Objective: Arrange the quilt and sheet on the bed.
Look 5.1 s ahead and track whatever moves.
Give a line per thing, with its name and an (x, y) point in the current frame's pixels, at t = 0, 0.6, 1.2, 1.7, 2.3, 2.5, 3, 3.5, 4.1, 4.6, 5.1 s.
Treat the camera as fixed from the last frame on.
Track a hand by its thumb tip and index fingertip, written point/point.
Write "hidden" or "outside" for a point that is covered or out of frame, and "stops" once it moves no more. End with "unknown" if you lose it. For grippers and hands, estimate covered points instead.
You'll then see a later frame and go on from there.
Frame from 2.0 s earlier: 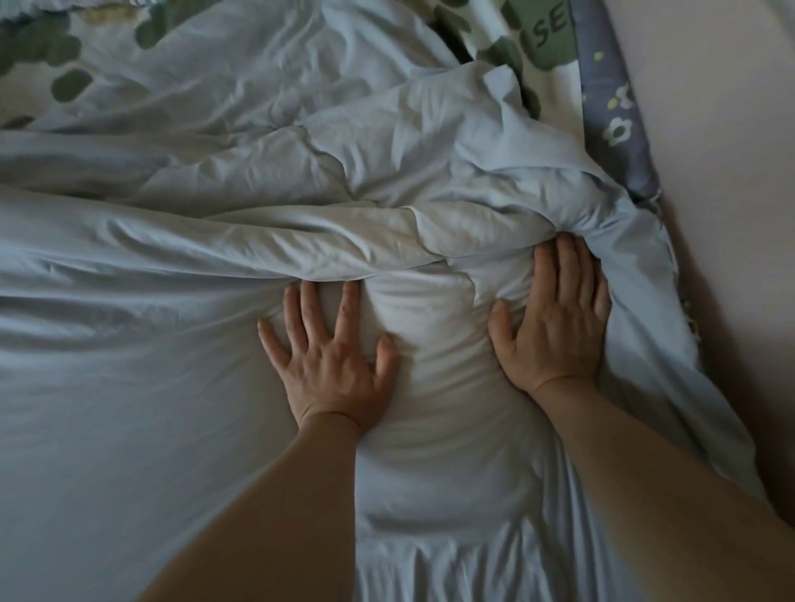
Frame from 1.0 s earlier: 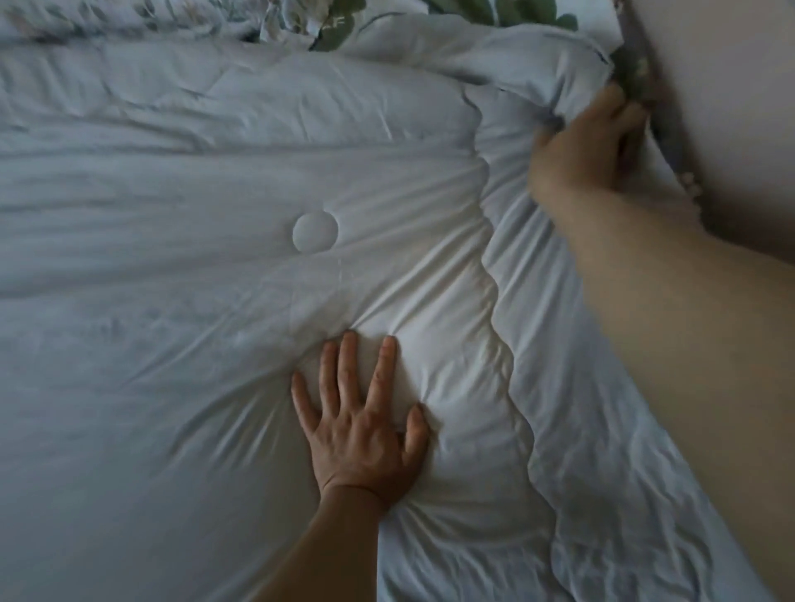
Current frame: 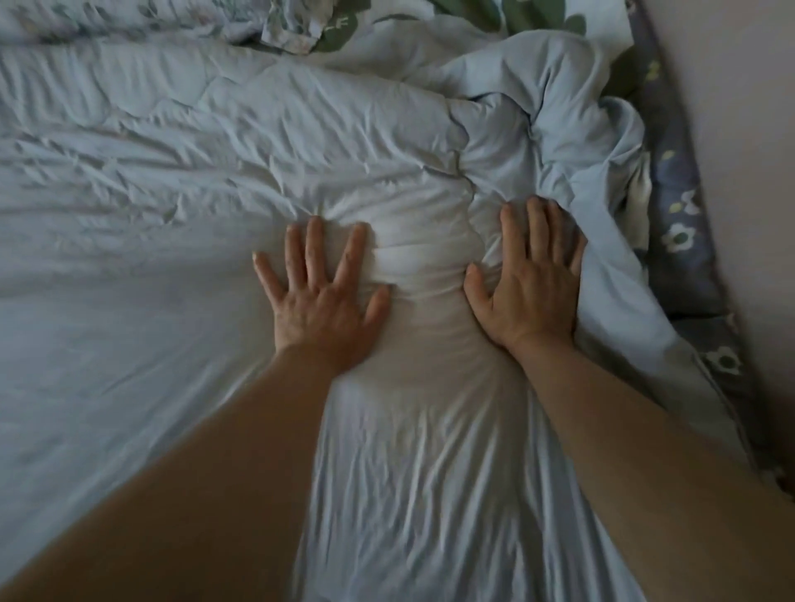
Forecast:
light gray quilt: (373, 348) (375, 318) (371, 280) (367, 278) (356, 237) (367, 250) (376, 259) (366, 238) (362, 223) (357, 217) (347, 212)
left hand: (385, 286)/(354, 222) (393, 281)/(364, 221) (387, 284)/(361, 226) (386, 285)/(363, 227) (387, 287)/(364, 227) (388, 288)/(365, 227) (386, 283)/(364, 225) (385, 286)/(364, 226) (387, 290)/(363, 227) (385, 289)/(363, 228) (390, 290)/(369, 230)
right hand: (473, 263)/(513, 208) (474, 263)/(512, 206) outside (505, 40)/(522, 25) (417, 142)/(451, 77) (528, 113)/(579, 54) (594, 4)/(609, 8) (440, 127)/(480, 82) (439, 127)/(478, 84) (433, 125)/(464, 84) (421, 139)/(454, 93)

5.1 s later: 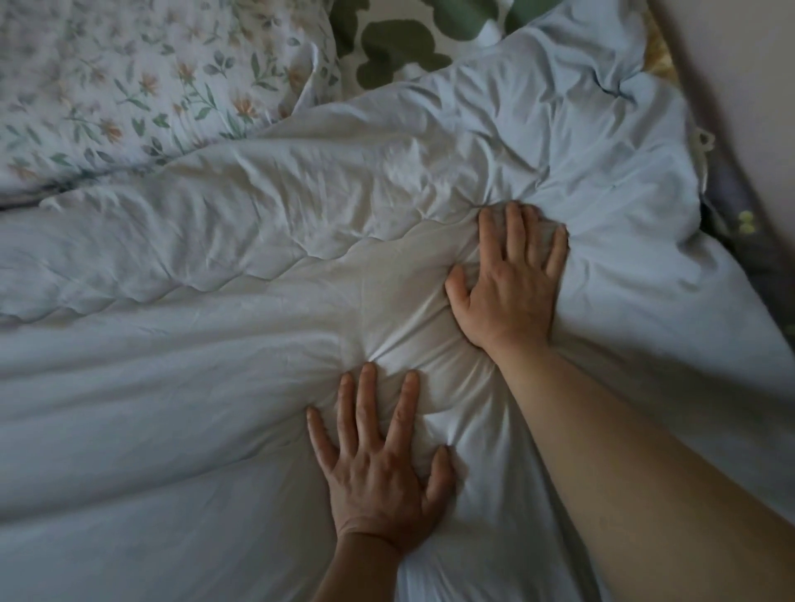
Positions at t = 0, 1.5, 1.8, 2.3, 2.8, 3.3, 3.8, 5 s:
light gray quilt: (385, 360) (373, 326) (413, 332) (420, 324) (310, 336) (273, 323) (192, 321) (316, 370)
left hand: (443, 455)/(411, 379) (410, 238)/(367, 184) (426, 252)/(388, 202) (421, 246)/(387, 198) (307, 277)/(291, 240) (232, 299)/(212, 258) (233, 294)/(206, 247) (276, 306)/(252, 266)
right hand: (460, 267)/(492, 211) (458, 261)/(487, 207) (458, 259)/(487, 203) (453, 247)/(485, 207) (437, 210)/(460, 193) (423, 203)/(433, 166) (133, 152)/(115, 132) (360, 267)/(382, 219)

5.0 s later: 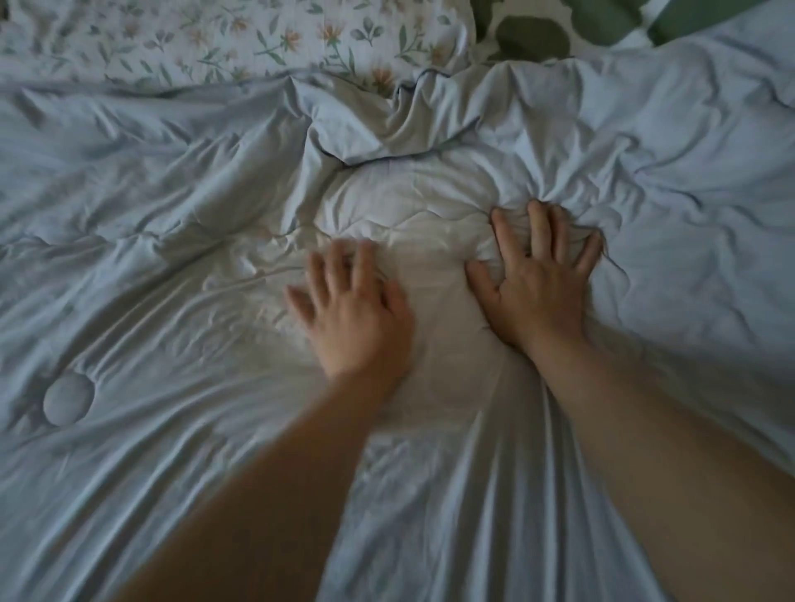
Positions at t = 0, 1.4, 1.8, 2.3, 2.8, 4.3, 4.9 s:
light gray quilt: (410, 360) (482, 362) (528, 421) (516, 535) (542, 597) outside outside
left hand: (386, 286)/(362, 242) (473, 332)/(452, 275) (473, 324)/(454, 274) (636, 593)/(572, 504) outside/(621, 562) outside/(635, 564) outside
right hand: (472, 261)/(499, 216) (596, 264)/(624, 222) (614, 412)/(636, 355) outside outside outside outside

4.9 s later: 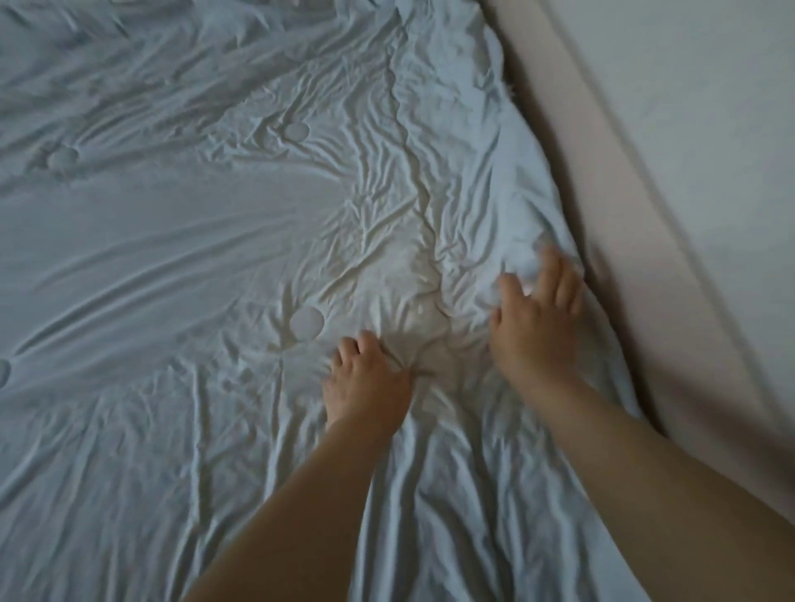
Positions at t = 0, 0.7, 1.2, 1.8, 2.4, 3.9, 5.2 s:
light gray quilt: (311, 298) (308, 329) (344, 349) (332, 334) (339, 362) (360, 570) outside
left hand: (405, 364)/(373, 343) (428, 401)/(378, 369) (415, 414)/(350, 376) (412, 412)/(346, 371) (413, 407)/(349, 367) outside/(364, 593) outside
right hand: (508, 315)/(510, 295) (598, 305)/(596, 286) (486, 423)/(528, 374) (482, 417)/(518, 367) (480, 417)/(517, 366) outside/(483, 563) outside

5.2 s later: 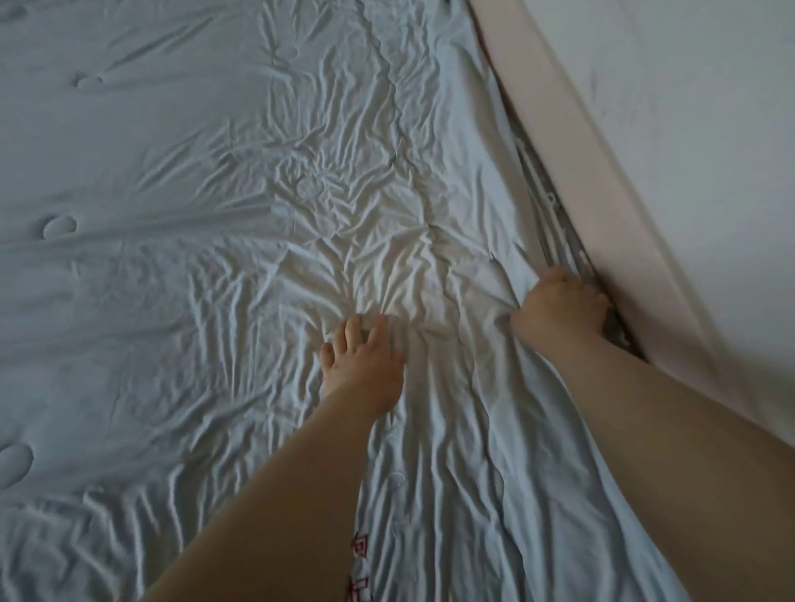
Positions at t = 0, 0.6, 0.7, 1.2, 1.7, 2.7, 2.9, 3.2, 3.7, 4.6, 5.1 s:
light gray quilt: (286, 273) (277, 314) (282, 320) (293, 400) (261, 497) outside outside outside outside outside outside
left hand: (397, 342)/(380, 309) (403, 410)/(381, 368) (404, 420)/(380, 374) (404, 493)/(388, 429) outside/(375, 576) outside outside outside outside outside outside
right hand: (521, 307)/(562, 281) (534, 369)/(562, 320) (553, 372)/(569, 332) (652, 384)/(656, 341) outside/(647, 552) outside outside outside outside outside outside

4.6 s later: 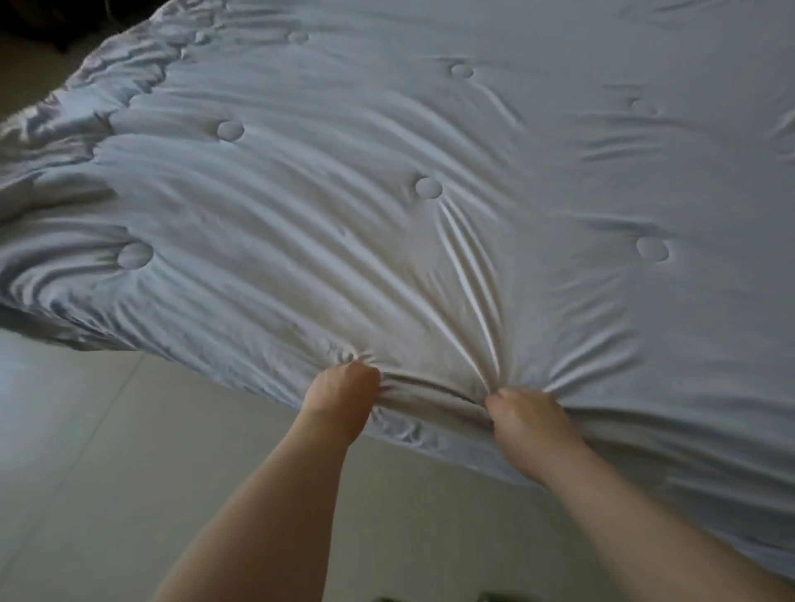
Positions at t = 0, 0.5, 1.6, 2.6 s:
light gray quilt: (447, 211) (359, 179) (176, 187) (188, 97)
left hand: (357, 385)/(365, 388) (177, 337)/(191, 320) (1, 286)/(24, 284) outside
right hand: (507, 446)/(503, 428) (299, 377)/(307, 353) (110, 293)/(109, 301) (83, 261)/(111, 248)

